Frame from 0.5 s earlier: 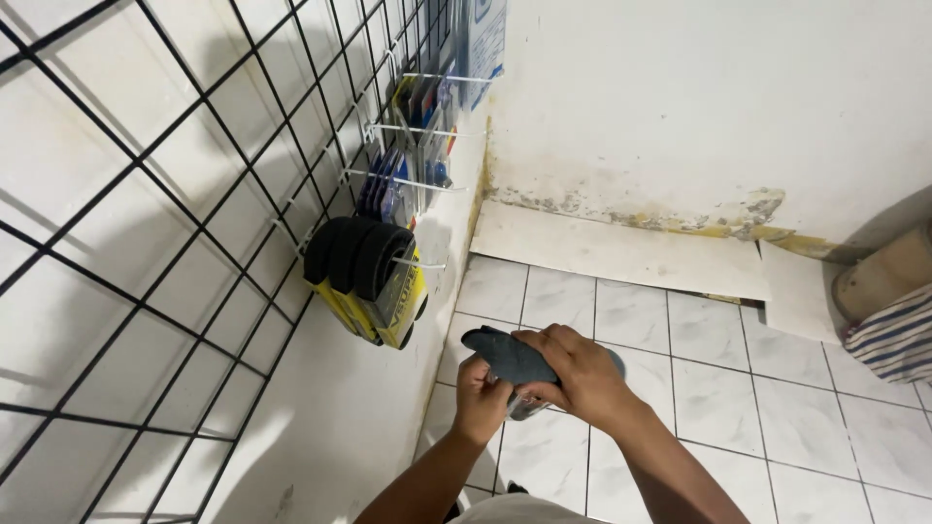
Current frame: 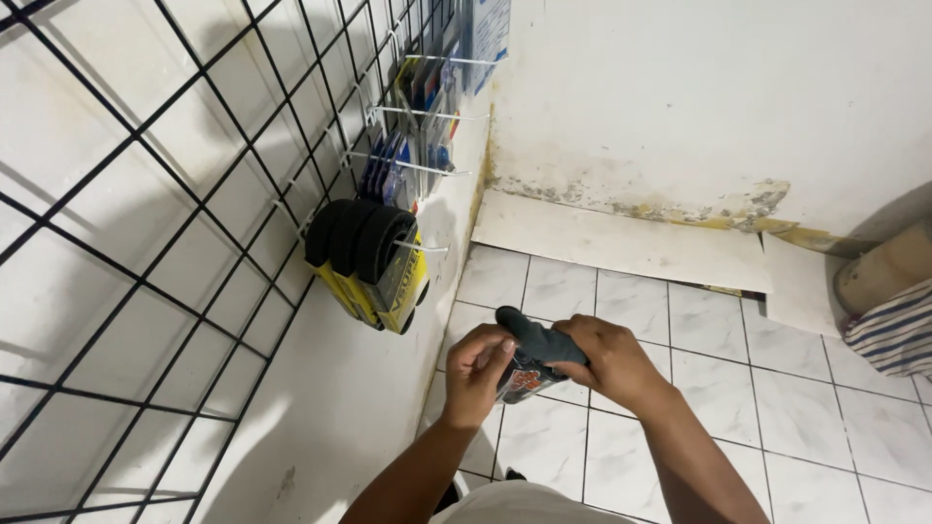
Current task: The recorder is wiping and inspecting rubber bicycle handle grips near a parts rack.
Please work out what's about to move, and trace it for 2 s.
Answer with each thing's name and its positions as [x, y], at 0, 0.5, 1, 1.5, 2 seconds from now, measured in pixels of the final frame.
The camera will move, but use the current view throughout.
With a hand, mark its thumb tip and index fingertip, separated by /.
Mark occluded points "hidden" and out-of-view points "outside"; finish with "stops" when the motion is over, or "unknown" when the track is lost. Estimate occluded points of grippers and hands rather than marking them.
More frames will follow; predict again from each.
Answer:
dark grey wiping cloth: [540, 342] [540, 337] [519, 350] [591, 350] [505, 362]
plastic pack of rubber handle grips: [526, 380] [525, 378] [524, 394] [518, 372] [521, 408]
left hand: [513, 348]/[515, 345] [522, 348]/[523, 353] [515, 360]/[520, 359] [496, 343]/[506, 344] [509, 373]/[514, 368]
right hand: [547, 366]/[554, 335] [538, 382]/[543, 312] [522, 383]/[518, 329] [592, 363]/[595, 335] [512, 400]/[515, 335]

